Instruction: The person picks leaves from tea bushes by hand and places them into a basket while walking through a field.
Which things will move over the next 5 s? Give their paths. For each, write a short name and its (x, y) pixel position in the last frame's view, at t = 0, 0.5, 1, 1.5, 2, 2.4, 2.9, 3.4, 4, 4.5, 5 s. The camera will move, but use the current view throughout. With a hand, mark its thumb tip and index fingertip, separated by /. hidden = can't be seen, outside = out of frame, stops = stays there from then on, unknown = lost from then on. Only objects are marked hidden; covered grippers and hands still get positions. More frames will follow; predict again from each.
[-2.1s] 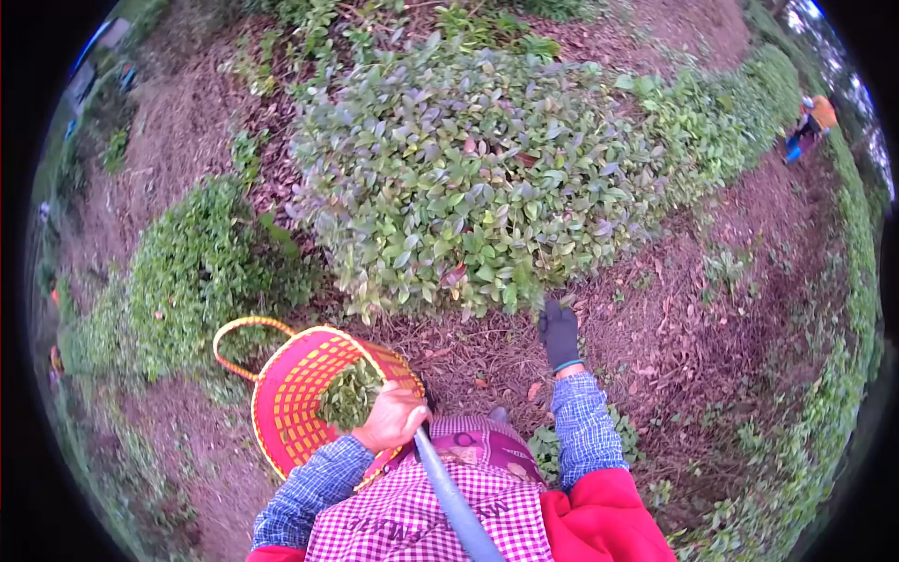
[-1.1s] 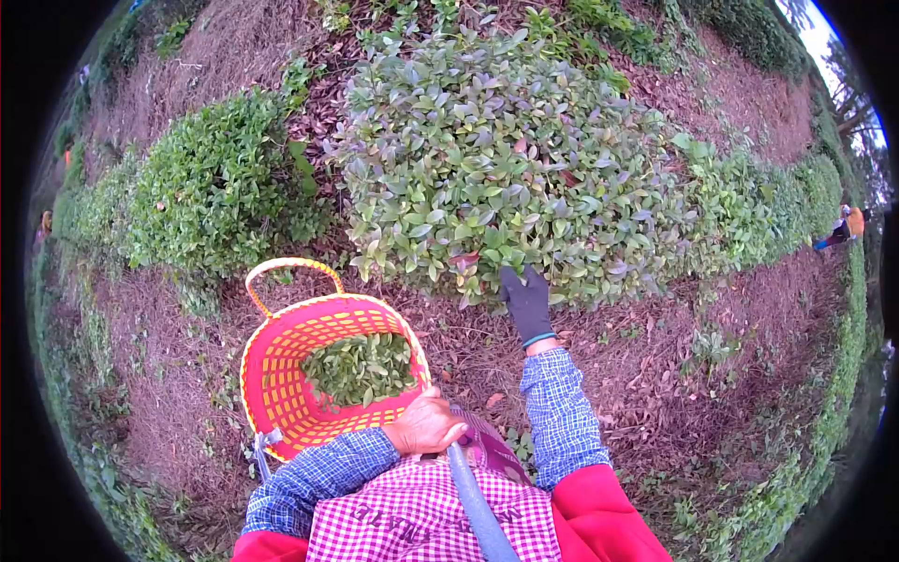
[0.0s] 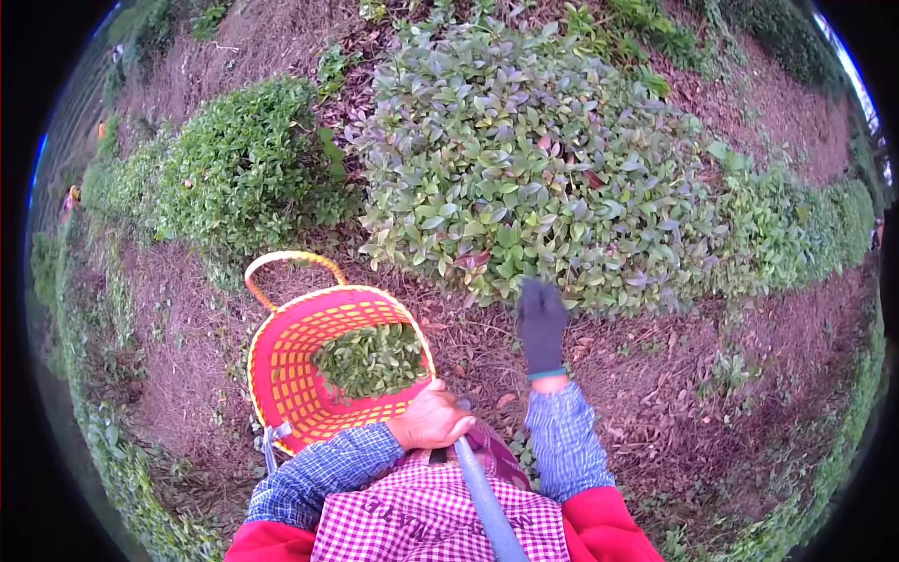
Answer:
red and yellow woven basket: (341, 368) (331, 363) (324, 344) (314, 347) (312, 355) (312, 360) (310, 354) (294, 316) (302, 290) (297, 287) (294, 288)
left hand: (472, 425)/(459, 423) (459, 424)/(446, 424) (444, 409)/(430, 410) (438, 396)/(442, 387) (434, 405)/(426, 406) (433, 406)/(423, 407) (432, 399)/(423, 403) (402, 349)/(392, 359) (401, 340)/(419, 334) (402, 323)/(389, 332) (397, 316)/(390, 329)
right hand: (513, 296)/(517, 284) (426, 323)/(429, 311) (471, 224)/(482, 208) (375, 349)/(371, 320) (394, 236)/(433, 203) (426, 261)/(430, 258) (391, 302)/(402, 267) (350, 253)/(367, 215) (316, 267)/(315, 262) (398, 183)/(418, 153) (368, 225)/(363, 224)

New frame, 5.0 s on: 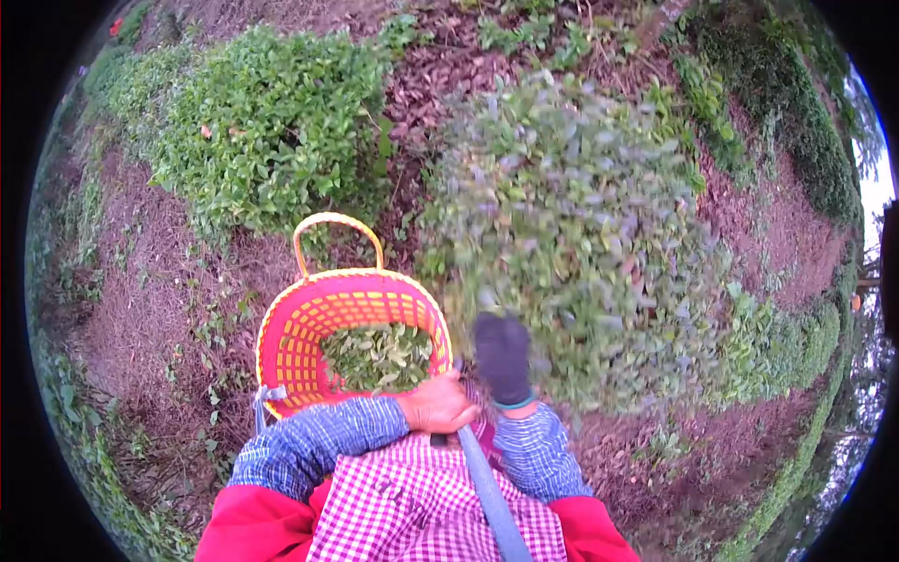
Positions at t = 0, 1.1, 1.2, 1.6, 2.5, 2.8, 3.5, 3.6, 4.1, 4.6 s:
red and yellow woven basket: (353, 346) (354, 340) (353, 337) (346, 337) (348, 331) (345, 338) (326, 336) (325, 338) (324, 334) (331, 324)
left hand: (478, 411)/(460, 414) (470, 401)/(478, 390) (470, 396)/(470, 390) (463, 387)/(441, 392) (472, 346)/(452, 357) (469, 351)/(449, 362) (449, 342)/(431, 352) (446, 343)/(431, 353) (452, 356)/(436, 364) (453, 365)/(442, 364)
right hand: (478, 325)/(471, 320) (431, 346)/(426, 327) (437, 334)/(435, 303) (453, 247)/(463, 230) (459, 212)/(468, 169) (432, 210)/(443, 171) (433, 225)/(431, 221) (438, 229)/(437, 227) (453, 260)/(453, 259) (447, 293)/(440, 272)

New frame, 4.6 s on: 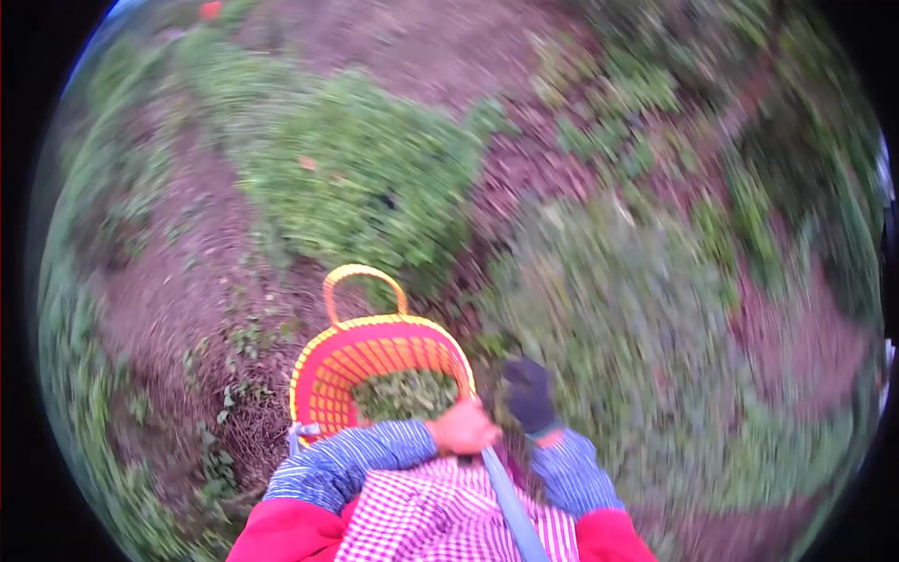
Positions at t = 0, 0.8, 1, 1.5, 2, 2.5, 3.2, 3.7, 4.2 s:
red and yellow woven basket: (382, 377) (379, 391) (387, 371) (411, 384) stops
thin vine stem: hidden (668, 257) (684, 256) (690, 256) (699, 196) hidden hidden hidden hidden
left hand: (496, 437)/(486, 435) (486, 365)/(478, 381) (523, 357)/(514, 370) (657, 245)/(656, 255) (666, 204)/(660, 206) (527, 56)/(526, 65) (532, 195)/(528, 183) (542, 137)/(548, 151) (481, 231)/(482, 228)
right hand: (510, 378)/(508, 359) (692, 311)/(686, 310) (695, 288)/(695, 285) (699, 239)/(693, 245) (741, 195)/(732, 194) (715, 244)/(708, 245) (611, 206)/(605, 200) (611, 215)/(610, 215) (650, 173)/(643, 180)

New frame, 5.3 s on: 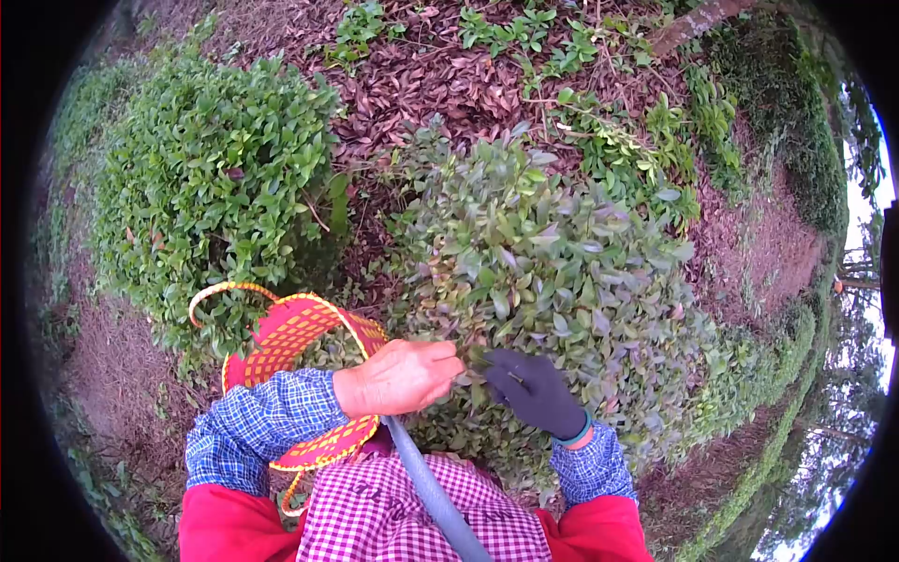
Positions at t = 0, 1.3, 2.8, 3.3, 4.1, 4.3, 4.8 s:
left hand: (448, 383)/(449, 372) (346, 364)/(344, 339) (436, 446)/(420, 412) (435, 453)/(424, 419) (447, 451)/(437, 423) (445, 452)/(431, 420) (440, 450)/(424, 411)
right hand: (491, 375)/(482, 362) (524, 403)/(520, 390) (590, 403)/(611, 376) (571, 386)/(581, 373) (506, 452)/(499, 443) (558, 416)/(579, 392) (532, 376)/(546, 361)

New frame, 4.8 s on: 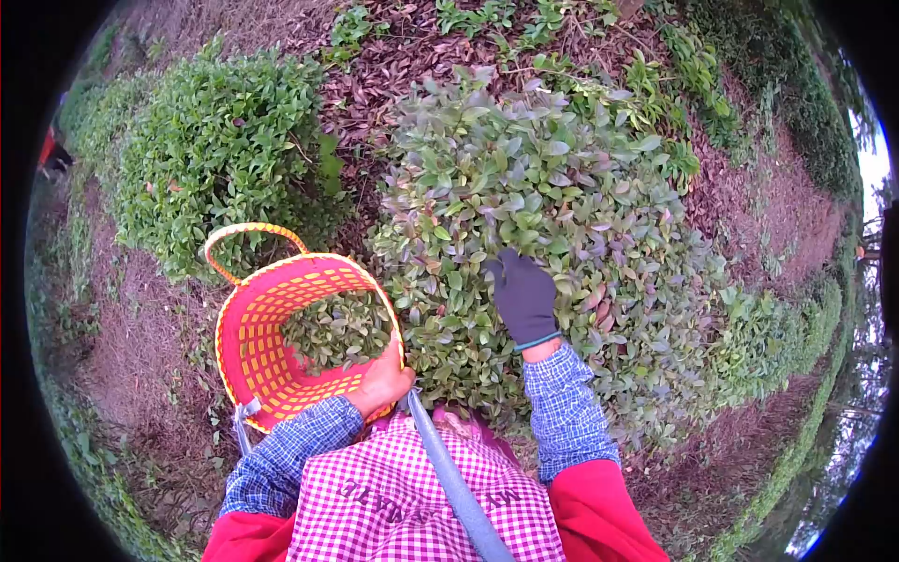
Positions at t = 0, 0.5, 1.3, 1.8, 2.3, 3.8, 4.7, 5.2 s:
left hand: (407, 371)/(392, 329) (401, 361)/(388, 319) (403, 356)/(389, 312) (402, 357)/(384, 316) (400, 354)/(390, 313) (397, 360)/(383, 321) stops
right hand: (492, 268)/(506, 250) (556, 249)/(560, 239) (523, 226)/(535, 199) (464, 210)/(478, 183) (528, 190)/(530, 185) (432, 250)/(445, 221) (473, 284)/(473, 258) (440, 286)/(434, 270)

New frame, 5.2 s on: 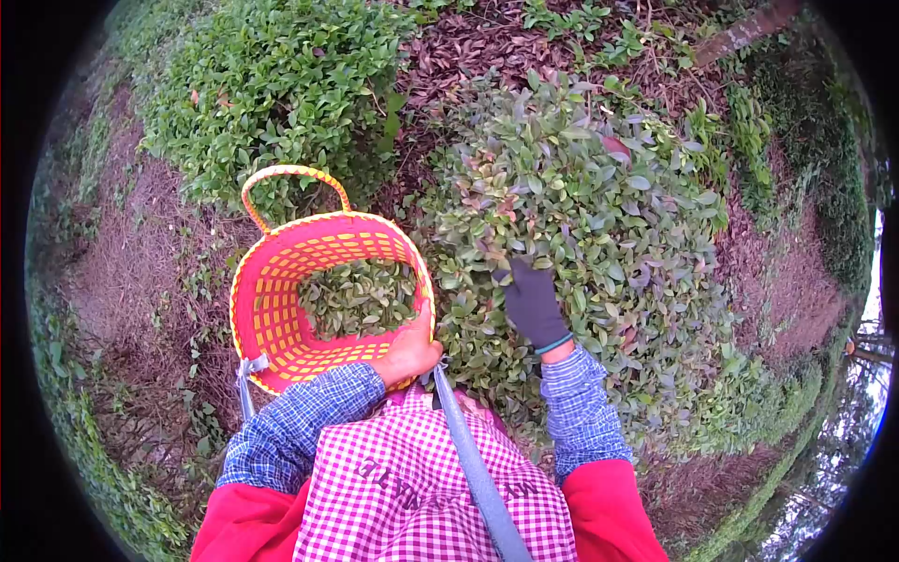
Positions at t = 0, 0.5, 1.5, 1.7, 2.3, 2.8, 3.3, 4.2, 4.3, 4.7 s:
red and yellow woven basket: (332, 302) (334, 305) (339, 280) (345, 265) (356, 249) (353, 249) (444, 214) stops
small bunch of tea leaves: hidden hidden hidden hidden (646, 242) (679, 267) (713, 296) (635, 134) (611, 136) (611, 173)
left hand: (433, 342)/(422, 297) (435, 343)/(426, 298) (437, 313)/(427, 266) (440, 302)/(430, 259) (448, 296)/(439, 258) (445, 292)/(441, 257) (611, 102)/(606, 110) (579, 75)/(582, 83) (572, 70)/(574, 77) (584, 110)/(582, 111)
right hand: (506, 284)/(503, 266) (498, 279)/(491, 262) (560, 189)/(581, 156) (553, 176)/(569, 162) (638, 235)/(628, 236) (596, 193)/(607, 182) (686, 283)/(683, 274) (635, 141)/(634, 131) (615, 150)/(619, 134) (617, 179)/(619, 159)

